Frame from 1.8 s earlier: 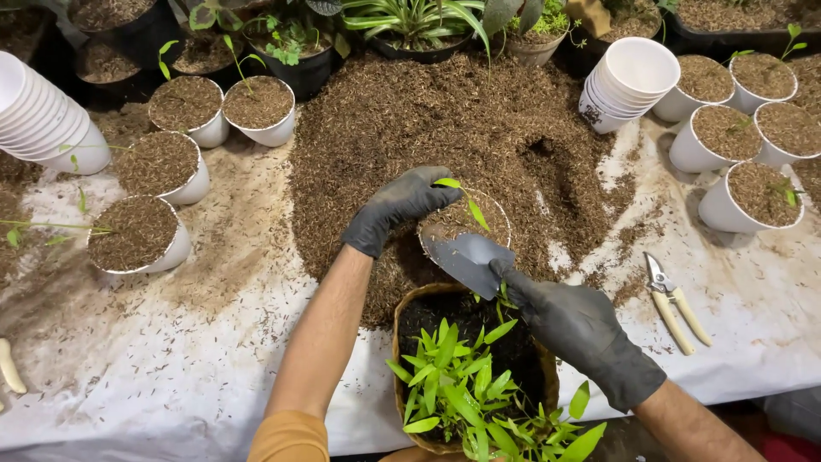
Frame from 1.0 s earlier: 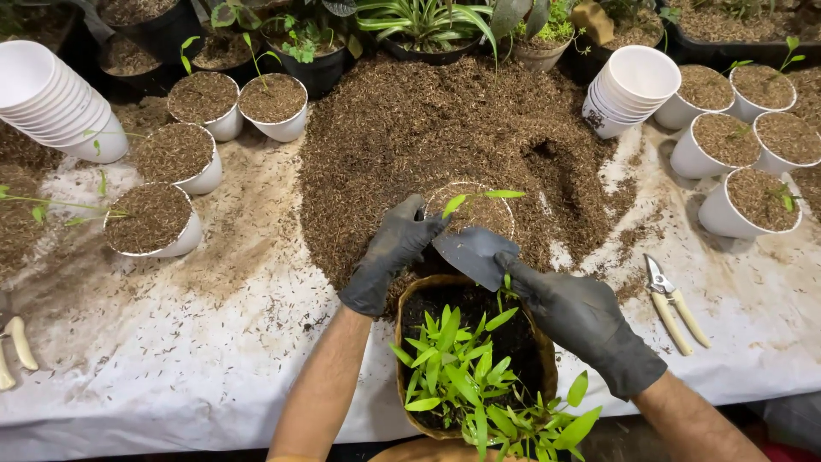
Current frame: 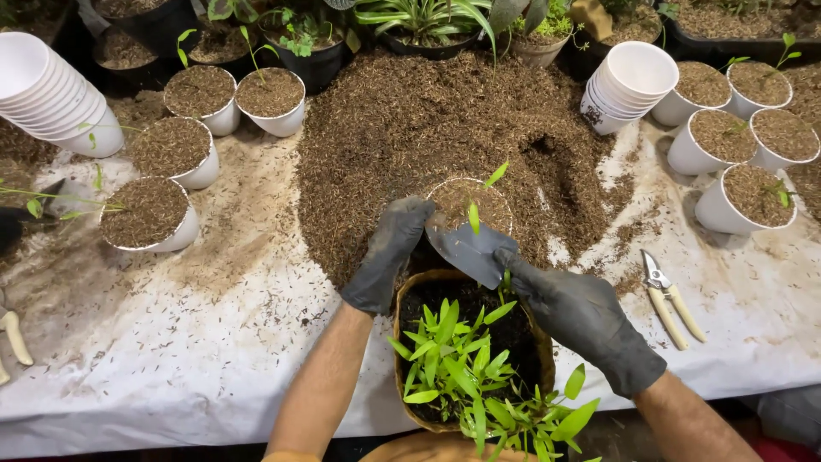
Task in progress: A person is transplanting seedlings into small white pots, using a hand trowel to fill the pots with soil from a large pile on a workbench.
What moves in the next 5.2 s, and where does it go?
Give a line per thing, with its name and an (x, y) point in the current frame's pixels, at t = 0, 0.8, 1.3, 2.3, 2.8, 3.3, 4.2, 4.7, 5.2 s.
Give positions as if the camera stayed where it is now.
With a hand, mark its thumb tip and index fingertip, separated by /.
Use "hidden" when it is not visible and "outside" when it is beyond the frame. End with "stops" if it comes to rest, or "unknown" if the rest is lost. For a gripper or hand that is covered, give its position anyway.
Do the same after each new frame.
white pot with two-leaf seedling: (467, 218) (468, 219) (467, 223) (466, 222) (465, 222) (436, 196) (188, 100) (154, 95) (149, 94)
dark hand trowel: (485, 259) (484, 259) (605, 247) (549, 198) (545, 204) stops
left hand: (431, 202)/(428, 215) (444, 205)/(425, 214) (437, 204)/(428, 209) (432, 221)/(425, 227) (427, 216)/(422, 223) (386, 196)/(388, 208) (170, 120)/(173, 131) (129, 145)/(125, 140) (133, 118)/(134, 135)
right hand: (516, 288)/(505, 270) (521, 298)/(502, 265) (610, 274)/(614, 253) (545, 209)/(553, 197) (513, 221)/(509, 209) (484, 211)/(478, 198) (462, 232)/(458, 206) stops

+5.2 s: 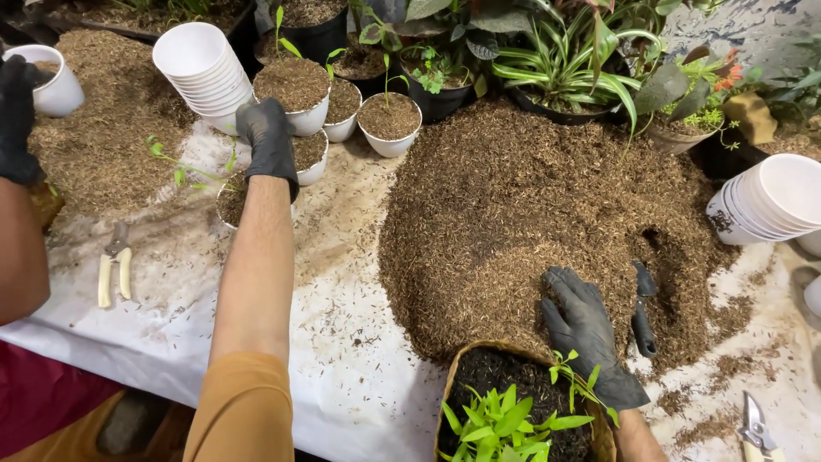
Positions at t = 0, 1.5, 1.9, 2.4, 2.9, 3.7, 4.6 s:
dark hand trowel: (643, 303) (656, 300) (736, 258) (745, 280) (748, 310) (572, 191) (570, 168)
left hand: (273, 112)/(268, 126) (564, 331)/(577, 287) (566, 321)/(574, 278) (564, 320)/(568, 279) (568, 315)/(568, 274) (566, 311)/(565, 271) (563, 311)/(559, 270)
right hand: (541, 306)/(545, 276) (639, 316)/(648, 325) (722, 292)/(742, 275) (751, 308)/(757, 296) (739, 327)/(750, 324) (591, 231)/(577, 209) (565, 185)/(564, 184)

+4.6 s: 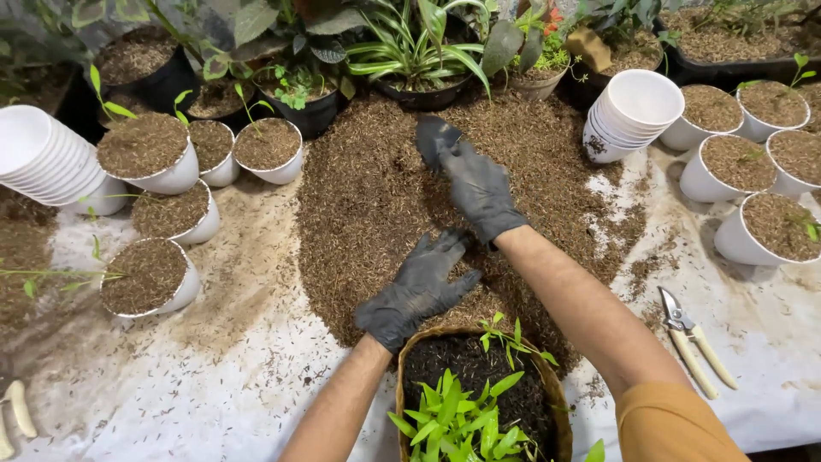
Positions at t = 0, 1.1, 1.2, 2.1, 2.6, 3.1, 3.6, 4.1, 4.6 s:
dark hand trowel: (441, 146) (492, 165) (508, 172) (476, 160) (532, 192) (543, 215) (459, 177) (521, 166) (499, 158)
left hand: (485, 279)/(473, 241) (483, 284)/(474, 242) (488, 293)/(480, 245) (490, 283)/(498, 248) (481, 276)/(491, 247) (476, 269)/(485, 242) (475, 276)/(482, 250) stops
right hand: (442, 163)/(445, 162) (503, 199)/(488, 182) (497, 203)/(490, 184) (483, 160)/(485, 163) (530, 201)/(527, 193) (535, 214)/(534, 191) (454, 196)/(465, 200) (507, 187)/(522, 190) (493, 169)/(498, 170)

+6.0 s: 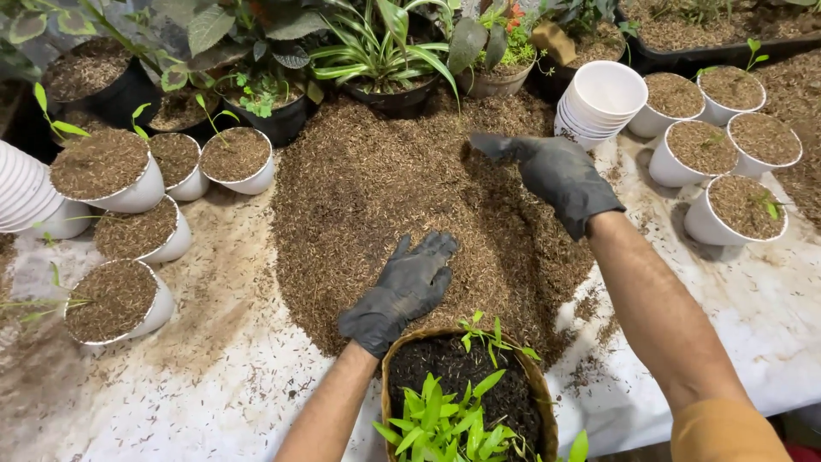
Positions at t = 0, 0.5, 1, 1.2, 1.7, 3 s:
dark hand trowel: (503, 148) (469, 138) (492, 142) (434, 131) (487, 176) (424, 162)
right hand: (520, 166)/(504, 152) (484, 162)/(470, 152) (509, 171)/(488, 156) (458, 147)/(435, 134) (503, 198)/(487, 182) (436, 171)/(418, 172)

